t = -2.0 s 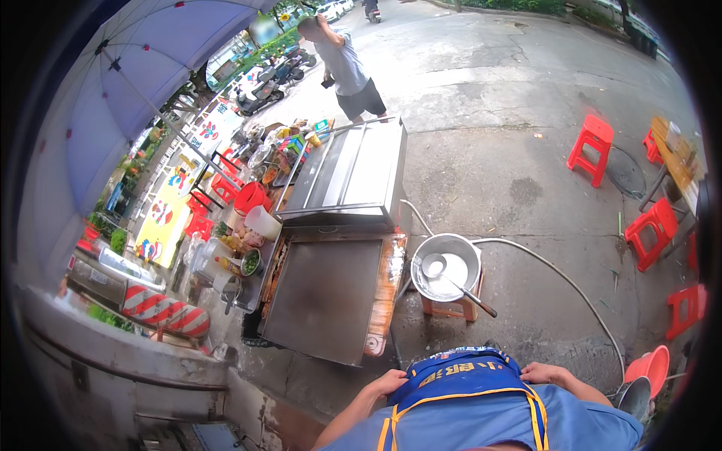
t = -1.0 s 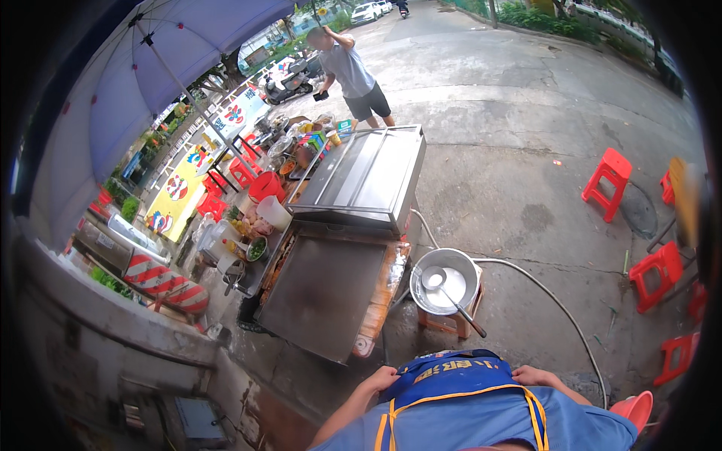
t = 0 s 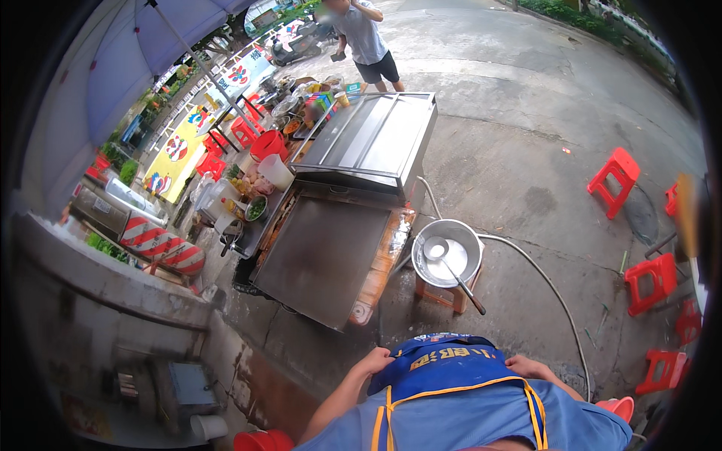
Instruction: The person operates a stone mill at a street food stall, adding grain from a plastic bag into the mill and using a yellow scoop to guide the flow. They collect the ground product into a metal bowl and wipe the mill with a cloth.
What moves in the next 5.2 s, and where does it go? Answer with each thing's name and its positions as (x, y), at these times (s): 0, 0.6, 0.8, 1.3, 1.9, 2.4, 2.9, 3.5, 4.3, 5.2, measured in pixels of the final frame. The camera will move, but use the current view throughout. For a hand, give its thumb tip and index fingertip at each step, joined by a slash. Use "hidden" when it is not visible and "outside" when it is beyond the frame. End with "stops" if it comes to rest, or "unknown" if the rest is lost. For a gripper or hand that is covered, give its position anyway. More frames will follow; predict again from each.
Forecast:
left hand: (395, 360)/(391, 364) (370, 400)/(368, 404) (346, 407)/(346, 410) (282, 415)/(284, 413) (247, 390)/(246, 390) (207, 339)/(208, 339) (186, 293)/(187, 292) (185, 281)/(187, 282) (189, 200)/(192, 198) (235, 141)/(238, 141)
right hand: (503, 370)/(502, 375) (478, 381)/(482, 380) (449, 375)/(458, 374) (341, 333)/(336, 319) (354, 266)/(360, 262) (287, 273)/(299, 265) (264, 285)/(276, 280) (255, 244)/(261, 241) (226, 206)/(220, 209) (214, 185)/(212, 187)

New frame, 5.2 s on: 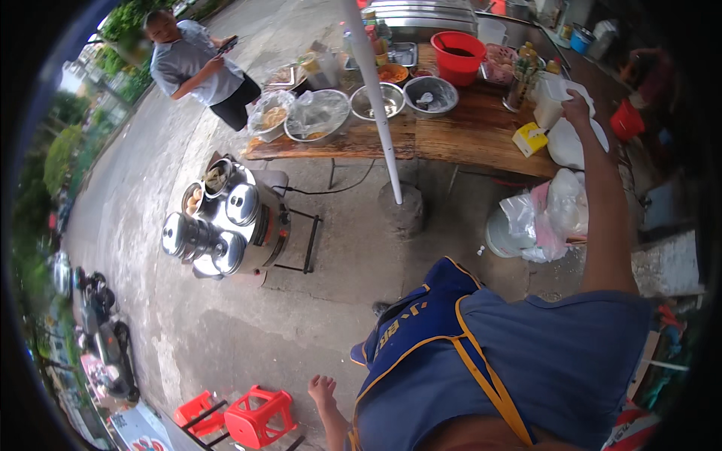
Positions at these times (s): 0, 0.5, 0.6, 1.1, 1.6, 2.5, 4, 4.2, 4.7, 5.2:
white foam clamshell takeout box: (561, 95) (561, 95) (561, 95) (563, 100) (576, 85) (485, 128) stops
left hand: (326, 379)/(320, 376) (338, 324)/(339, 326) (345, 312)/(347, 313) (362, 271)/(363, 271) (354, 263)/(354, 262) (338, 267)/(337, 267) (364, 284)/(365, 282) (360, 288)/(361, 287) (349, 274)/(351, 273) (354, 283)/(355, 282)
right hand: (563, 104)/(566, 90) (582, 107)/(586, 102) (565, 102)/(568, 100) (553, 108)/(555, 104) (576, 89)/(580, 88) (480, 162)/(482, 154) (486, 155)/(485, 146) (483, 162)/(481, 154) (494, 170)/(491, 159) (494, 166)/(489, 143)

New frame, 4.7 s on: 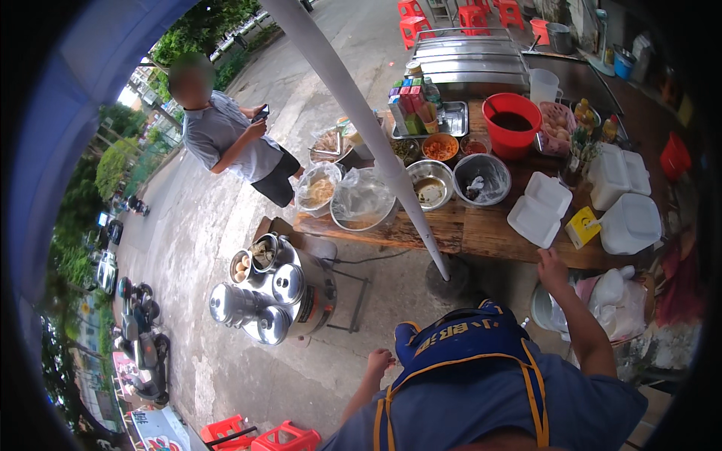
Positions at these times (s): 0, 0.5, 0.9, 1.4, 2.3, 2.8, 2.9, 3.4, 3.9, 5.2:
left hand: (389, 353)/(391, 351) (393, 361)/(394, 360) (396, 360)/(398, 359) (397, 359)/(398, 357) (398, 360)/(399, 359) (399, 359)/(400, 360) (398, 360)/(399, 359) (350, 247)/(332, 233) (360, 235)/(340, 220) (372, 255)/(350, 242)
right hand: (541, 265)/(540, 252) (541, 261)/(539, 237) (536, 255)/(532, 228) (537, 255)/(533, 228) (535, 257)/(531, 228) (535, 258)/(531, 229) (534, 258)/(531, 229) (533, 259)/(531, 228) (545, 276)/(548, 246) (538, 266)/(535, 245)

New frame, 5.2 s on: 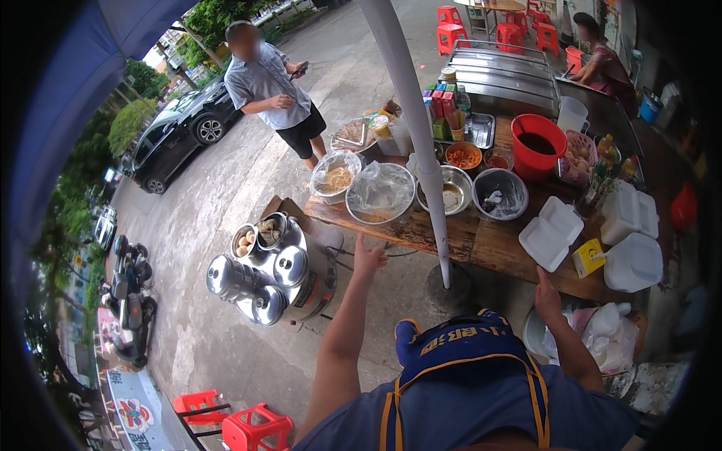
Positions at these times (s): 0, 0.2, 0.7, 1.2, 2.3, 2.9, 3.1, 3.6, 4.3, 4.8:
white foam clamshell takeout box: (551, 233) (551, 233) (548, 230) (548, 231) (657, 198) (638, 203) stops
left hand: (381, 250)/(360, 234) (379, 254)/(361, 239) (387, 358)/(386, 353) (382, 352)/(382, 349) (400, 337)/(401, 336) (394, 342)/(394, 342) (401, 338)/(401, 339) (406, 345)/(404, 346) (384, 361)/(386, 358) (375, 420)/(375, 418)
right hand: (540, 287)/(541, 266) (539, 288)/(538, 267) (531, 277)/(534, 258) (536, 262)/(535, 258) (636, 212)/(639, 207) (617, 199)/(622, 196) (630, 217)/(635, 208) (636, 210)/(635, 201) (584, 314)/(582, 307) (587, 351)/(587, 337)

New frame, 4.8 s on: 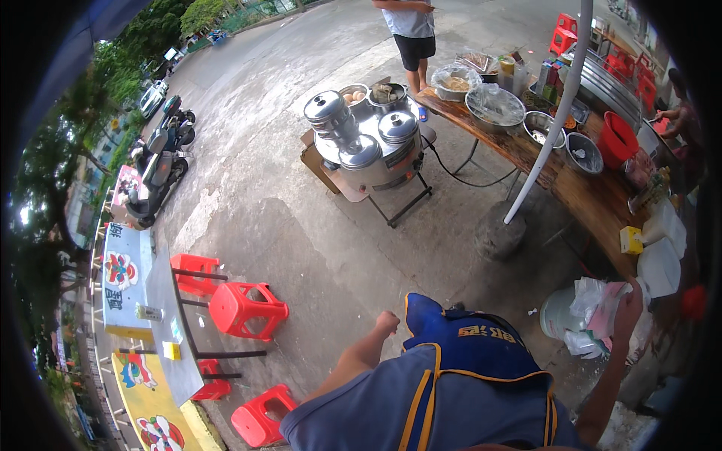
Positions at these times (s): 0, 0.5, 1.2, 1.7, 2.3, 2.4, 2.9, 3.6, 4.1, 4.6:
left hand: (397, 322)/(397, 321) (414, 337)/(413, 336) (486, 351)/(484, 353) (581, 384)/(580, 385) (641, 382)/(640, 379) (645, 374)/(643, 372) (684, 314)/(684, 313) unknown
right hand: (625, 295)/(628, 281) (568, 432)/(569, 426) outside outside/(577, 444) (658, 390)/(660, 384) (663, 381)/(663, 375) unknown

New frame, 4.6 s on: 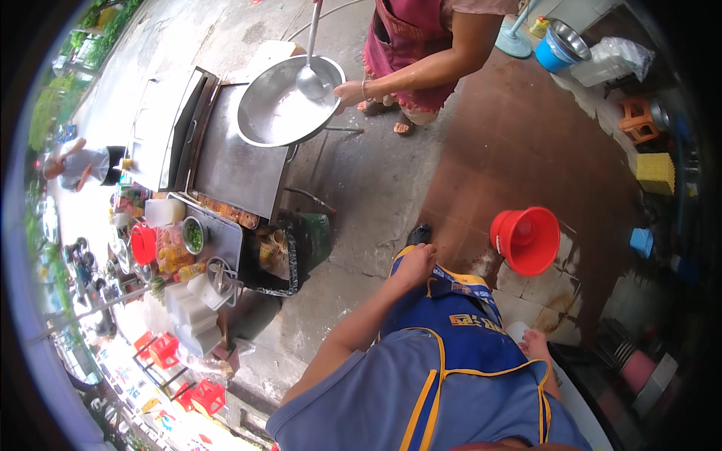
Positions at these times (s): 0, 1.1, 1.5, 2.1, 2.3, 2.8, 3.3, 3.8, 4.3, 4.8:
left hand: (432, 259)/(433, 253) (523, 159)/(524, 152) (565, 118)/(565, 117) (639, 176)/(637, 179) (637, 212)/(633, 215) (635, 264)/(630, 270) (631, 254)/(625, 256) (632, 248)/(626, 252) (637, 251)/(631, 256) (624, 304)/(619, 308)
right hand: (526, 334)/(523, 334) (565, 247)/(562, 245) (555, 252)/(554, 252) (556, 254)/(556, 253) (544, 255)/(542, 259) (570, 154)/(569, 155) (588, 160)/(583, 164) (568, 159)/(563, 163) (569, 157)/(567, 161) (574, 218)/(569, 219)

